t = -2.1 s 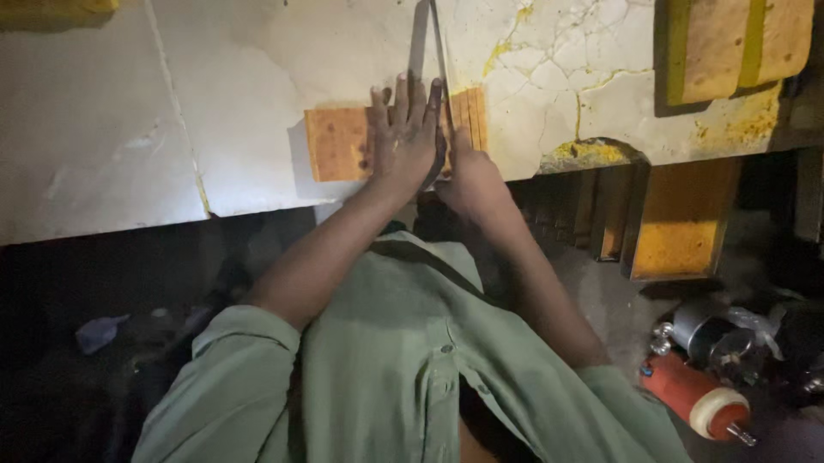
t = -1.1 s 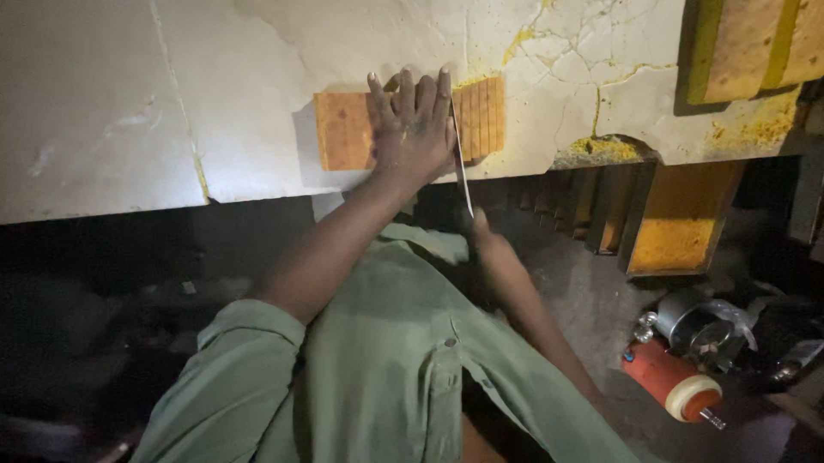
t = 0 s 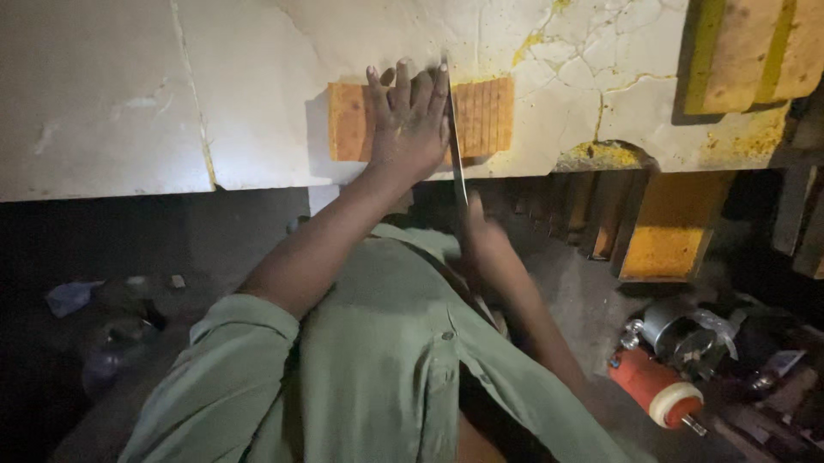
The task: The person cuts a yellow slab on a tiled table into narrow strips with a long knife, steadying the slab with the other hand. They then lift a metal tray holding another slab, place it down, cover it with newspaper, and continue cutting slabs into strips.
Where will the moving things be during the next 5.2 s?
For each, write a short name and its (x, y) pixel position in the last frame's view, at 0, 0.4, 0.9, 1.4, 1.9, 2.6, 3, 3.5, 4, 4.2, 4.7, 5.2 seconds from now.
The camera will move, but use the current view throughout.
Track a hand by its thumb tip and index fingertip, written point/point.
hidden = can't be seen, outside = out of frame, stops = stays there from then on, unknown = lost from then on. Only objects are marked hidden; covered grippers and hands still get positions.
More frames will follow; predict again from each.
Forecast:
long knife: (456, 152) (449, 79) (447, 137) (458, 189) (436, 85) (434, 140) (424, 72) (416, 137) (430, 179) (414, 108) (416, 168) (394, 89)
left hand: (446, 120)/(440, 67) (443, 112)/(436, 60) (442, 123)/(432, 68) (437, 121)/(429, 67) (432, 108)/(423, 56) (419, 113)/(412, 61) (417, 102)/(403, 57) (410, 117)/(394, 67) (404, 121)/(393, 68) (404, 115)/(389, 61) (392, 105)/(384, 52) (389, 109)/(383, 54)
right hand: (453, 242)/(471, 190) (448, 191)/(463, 152) (455, 228)/(464, 190) (468, 239)/(463, 243) (438, 203)/(453, 154) (427, 231)/(451, 178) (425, 181)/(435, 145) (423, 221)/(432, 184) (433, 253)/(441, 227) (424, 206)/(435, 172) (416, 250)/(429, 210) (396, 213)/(416, 157)

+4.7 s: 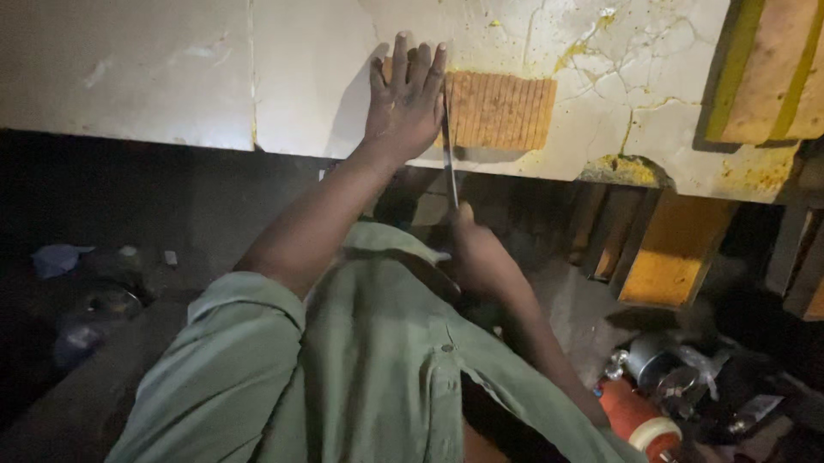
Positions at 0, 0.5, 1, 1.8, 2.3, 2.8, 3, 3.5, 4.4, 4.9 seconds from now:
long knife: (449, 161) (443, 79) (445, 55) (431, 97) (432, 51) (429, 105) (423, 52) (422, 97) (409, 63) (404, 174)
left hand: (436, 96)/(439, 43) (434, 99)/(438, 45) (429, 110)/(428, 54) (419, 100)/(421, 47) (417, 102)/(420, 49) (420, 101)/(413, 47) (408, 109)/(412, 56) (409, 106)/(410, 55) (392, 108)/(398, 58) (392, 113)/(396, 67)
right hand: (439, 241)/(457, 203) (427, 200)/(453, 148) (432, 163)/(450, 118) (418, 211)/(441, 156) (419, 165)/(439, 123) (424, 209)/(442, 166) (414, 158)/(435, 109) (411, 192)/(429, 151) (395, 158)/(411, 128) (392, 259)/(407, 227)

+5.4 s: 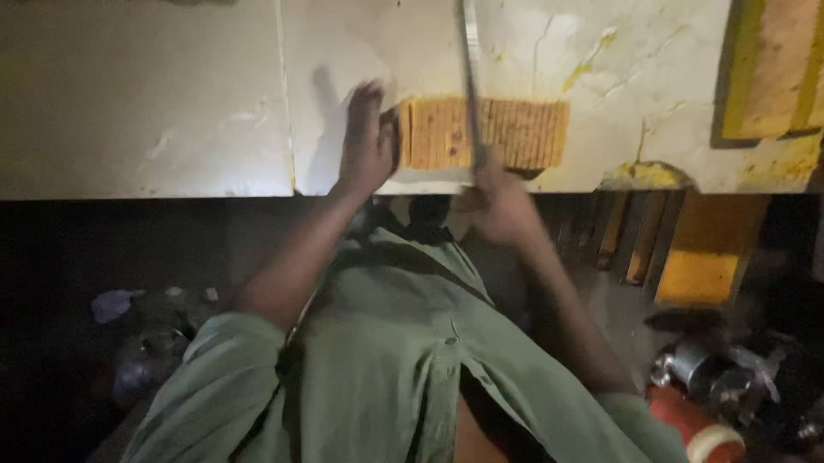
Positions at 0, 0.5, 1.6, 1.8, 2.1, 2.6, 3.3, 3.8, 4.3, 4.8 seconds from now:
long knife: (472, 87) (518, 53) (381, 31) (487, 130) (603, 196) (697, 209) (710, 70) (577, 142) (547, 116) (534, 176)
yellow-orange slab: (480, 132) (434, 128) (255, 18) stops
yellow-orange slab: (767, 67) (767, 67) (767, 67) (767, 67) (767, 67) (767, 67) (725, 91) (549, 135) (486, 140) (486, 140)
left hand: (385, 128)/(379, 87) (389, 182)/(364, 138) (190, 113)/(129, 86) (393, 174)/(357, 132) (542, 202)/(566, 170) (686, 20)/outside (572, 68)/(573, 30) (545, 171)/(568, 95) (543, 144)/(551, 102) (545, 146)/(552, 101)
right hand: (471, 195)/(480, 163) (514, 139)/(524, 122) (401, 113)/(407, 93) (503, 213)/(507, 191) (583, 261)/(594, 251) (653, 239)/(657, 245) (663, 147)/(680, 128) (567, 211)/(570, 205) (539, 189)/(552, 170) (535, 247)/(543, 222)

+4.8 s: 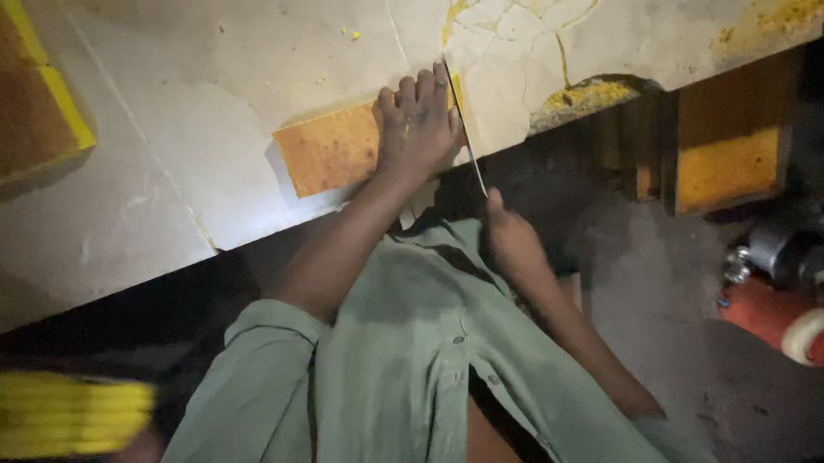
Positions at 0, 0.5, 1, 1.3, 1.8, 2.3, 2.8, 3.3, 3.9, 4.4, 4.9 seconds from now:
long knife: (469, 141) (505, 163) (427, 38) (475, 151) (455, 122) (422, 45) (438, 91) (463, 155) (462, 161) (418, 101) (400, 57)
thin yellow slab trimming: (457, 95) outside hidden hidden hidden hidden hidden hidden hidden hidden hidden
left hand: (451, 113)/(432, 60) (446, 87)/(448, 46) (433, 101)/(423, 52) (444, 114)/(424, 69) (439, 110)/(415, 59) (428, 100)/(408, 50) (433, 109)/(410, 57) (425, 114)/(400, 65) (421, 114)/(397, 71) (414, 110)/(388, 66) (403, 112)/(381, 62)
right hand: (495, 220)/(496, 189) (501, 233)/(513, 217) (452, 147)/(464, 109) (501, 213)/(499, 206) (473, 220)/(483, 165) (454, 155)/(458, 113) (475, 193)/(474, 147) (490, 204)/(490, 221) (485, 267)/(492, 205) (454, 207)/(451, 146) (437, 170)/(438, 108)

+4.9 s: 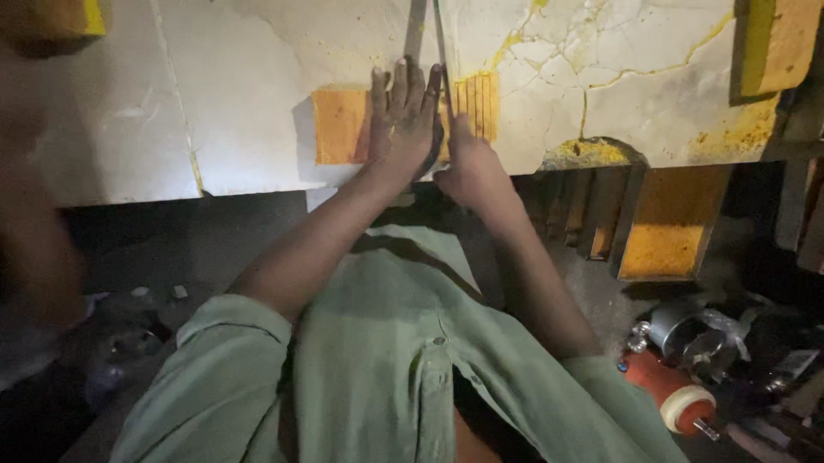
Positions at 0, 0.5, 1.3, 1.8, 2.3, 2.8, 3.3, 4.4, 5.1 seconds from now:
long knife: (443, 67) (443, 110) (434, 74) (433, 113) (442, 176) (427, 132) (410, 56) (411, 118) (404, 99)
left hand: (433, 117)/(430, 64) (439, 121)/(427, 67) (423, 115)/(416, 65) (428, 124)/(415, 70) (420, 123)/(409, 73) (414, 120)/(402, 69) (406, 122)/(396, 65) (402, 120)/(385, 67) (397, 120)/(383, 65)
right hand: (444, 181)/(463, 125) (441, 200)/(459, 183) (436, 178)/(449, 134) (452, 210)/(457, 182) (442, 234)/(457, 243) (441, 193)/(438, 202) (419, 166)/(433, 127) (425, 219)/(434, 176) (409, 205)/(422, 159)

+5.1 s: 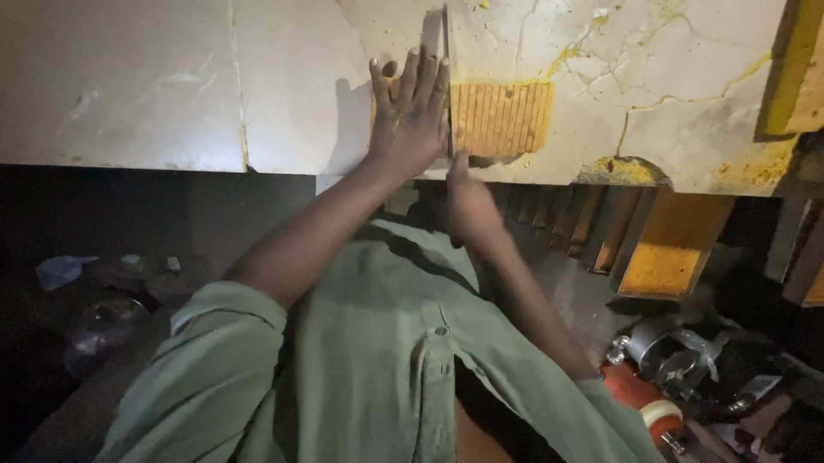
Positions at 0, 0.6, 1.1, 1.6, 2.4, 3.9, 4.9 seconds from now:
long knife: (449, 96) (440, 122) (440, 160) (433, 42) (430, 126) (423, 163) (405, 45)
left hand: (445, 117)/(441, 61) (436, 112)/(432, 56) (429, 103)/(423, 55) (425, 111)/(421, 53) (419, 107)/(416, 58) (406, 105)/(401, 52) (393, 105)/(395, 49)
right hand: (440, 202)/(458, 158) (439, 210)/(451, 173) (444, 250)/(456, 199) (426, 163)/(447, 118) (426, 218)/(443, 174) (416, 242)/(421, 205) (395, 164)/(424, 103)

